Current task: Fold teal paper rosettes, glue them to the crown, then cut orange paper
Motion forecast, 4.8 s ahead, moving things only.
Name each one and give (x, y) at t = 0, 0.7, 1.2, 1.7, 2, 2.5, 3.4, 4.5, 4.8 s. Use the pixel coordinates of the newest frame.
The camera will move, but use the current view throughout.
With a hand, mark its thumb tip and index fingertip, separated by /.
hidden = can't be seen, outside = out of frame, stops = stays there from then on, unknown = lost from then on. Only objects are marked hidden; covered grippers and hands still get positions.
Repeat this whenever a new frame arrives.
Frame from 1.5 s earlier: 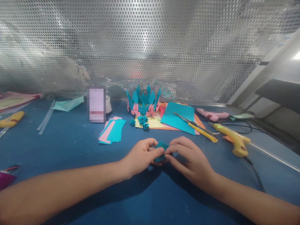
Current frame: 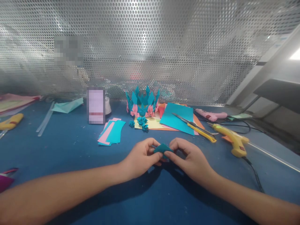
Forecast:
small folded teal paper: (163, 149) (162, 149) (162, 149) (161, 148) (161, 153) (164, 148) (165, 152) (162, 159) (161, 149)
left hand: (171, 155)/(162, 151) (162, 150)/(155, 141) (164, 151)/(156, 146) (160, 150)/(158, 147) (160, 154)/(158, 149) (169, 158)/(162, 150) (164, 156)/(158, 156) (167, 151)/(158, 150) (167, 151)/(158, 145)
right hand: (166, 151)/(173, 157) (168, 154)/(166, 153) (168, 158)/(166, 151) (167, 158)/(162, 150) (165, 163)/(165, 154) (166, 161)/(169, 155) (168, 154)/(167, 153) (164, 155)/(172, 157) (164, 151)/(171, 154)

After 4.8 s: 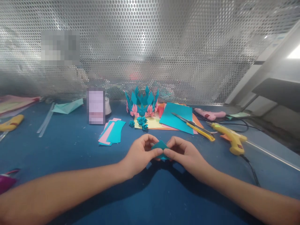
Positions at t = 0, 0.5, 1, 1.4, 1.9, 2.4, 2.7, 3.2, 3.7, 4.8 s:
small folded teal paper: (161, 148) (167, 156) (163, 154) (163, 150) (164, 148) (163, 147) (164, 147) (164, 149) (163, 148) (164, 145)
left hand: (167, 150)/(158, 144) (170, 158)/(162, 147) (167, 147)/(159, 150) (170, 153)/(163, 153) (164, 144)/(164, 151) (163, 142)/(164, 151) (167, 150)/(167, 150) (167, 151)/(166, 155) (166, 154)/(166, 152) (167, 150)/(163, 147)
right hand: (163, 150)/(171, 152) (166, 147)/(173, 153) (168, 151)/(167, 151) (171, 152)/(168, 151) (169, 157)/(167, 155) (169, 156)/(166, 155) (169, 152)/(168, 155) (168, 150)/(172, 155) (167, 151)/(170, 143) (167, 149)/(173, 158)

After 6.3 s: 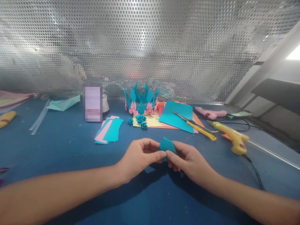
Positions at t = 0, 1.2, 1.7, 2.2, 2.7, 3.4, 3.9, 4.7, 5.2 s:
small folded teal paper: (167, 147) (165, 148) (165, 153) (163, 152) (162, 153) (163, 150) (160, 153) stops
left hand: (167, 154)/(163, 150) (170, 151)/(163, 150) (171, 154)/(161, 154) (168, 151)/(162, 153) (166, 147)/(159, 151) (169, 154)/(160, 154) (165, 161)/(159, 157) (169, 160)/(160, 159) (170, 158)/(161, 157)
right hand: (164, 152)/(166, 157) (169, 150)/(169, 141) (169, 150)/(168, 149) (168, 151)/(167, 153) (169, 152)/(167, 155) (168, 150)/(177, 150) (167, 151)/(166, 150) (170, 154)/(165, 157) (171, 154)/(164, 156)

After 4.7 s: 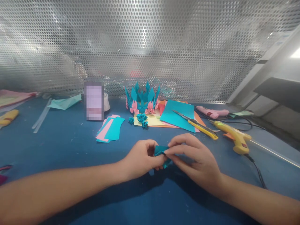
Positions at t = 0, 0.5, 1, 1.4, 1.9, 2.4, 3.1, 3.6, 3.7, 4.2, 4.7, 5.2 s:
small folded teal paper: (162, 153) (161, 151) (164, 149) (165, 149) (166, 154) (171, 143) (162, 144) (162, 144) (162, 145) stops
left hand: (170, 159)/(162, 157) (171, 157)/(162, 155) (171, 153)/(160, 152) (169, 157)/(160, 155) (167, 153)/(162, 157) (169, 149)/(156, 146) (166, 144)/(162, 149) (169, 148)/(166, 155) (170, 150)/(166, 157) (175, 155)/(169, 157) (171, 155)/(166, 156) (172, 158)/(167, 156)
right hand: (172, 152)/(167, 155) (173, 153)/(165, 154) (174, 151)/(169, 146) (169, 152)/(169, 153) (169, 151)/(172, 156) (175, 146)/(179, 146) (173, 151)/(165, 150) (169, 147)/(173, 153) (169, 148)/(174, 153) (170, 149)/(174, 155) (167, 149)/(175, 150) (167, 149)/(174, 152)

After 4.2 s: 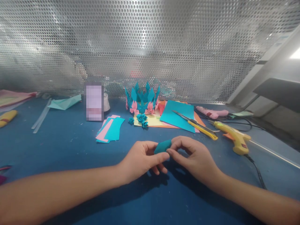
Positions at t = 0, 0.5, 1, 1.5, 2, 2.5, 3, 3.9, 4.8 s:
small folded teal paper: (163, 146) (163, 146) (162, 147) (162, 147) (160, 146) (161, 146) (162, 154) (165, 151) (164, 157)
left hand: (174, 156)/(169, 157) (171, 155)/(166, 156) (172, 159)/(167, 157) (169, 156)/(166, 155) (165, 152)/(162, 154) (167, 153)/(164, 149) (168, 161)/(164, 158) (165, 150)/(162, 151) (169, 152)/(160, 154)
right hand: (169, 149)/(174, 155) (167, 149)/(175, 150) (167, 149)/(174, 152) (168, 150)/(174, 152) (169, 149)/(171, 149) (168, 150)/(174, 145) (168, 153)/(167, 149) (167, 149)/(170, 148) (169, 154)/(166, 157)

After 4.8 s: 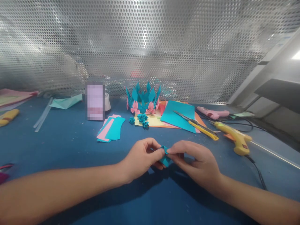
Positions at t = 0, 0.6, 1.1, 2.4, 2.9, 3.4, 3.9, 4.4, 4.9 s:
left hand: (170, 151)/(161, 153) (169, 149)/(162, 151) (169, 149)/(162, 152) (167, 162)/(163, 162) (170, 160)/(164, 157) (171, 153)/(166, 152) (170, 156)/(164, 153) (169, 152)/(165, 156) (167, 149)/(165, 148)
right hand: (171, 154)/(168, 156) (171, 152)/(168, 155) (167, 151)/(170, 158) (167, 152)/(170, 158) (170, 153)/(170, 155) (174, 151)/(167, 154) (170, 152)/(170, 150) (169, 151)/(173, 157) (172, 148)/(170, 152)

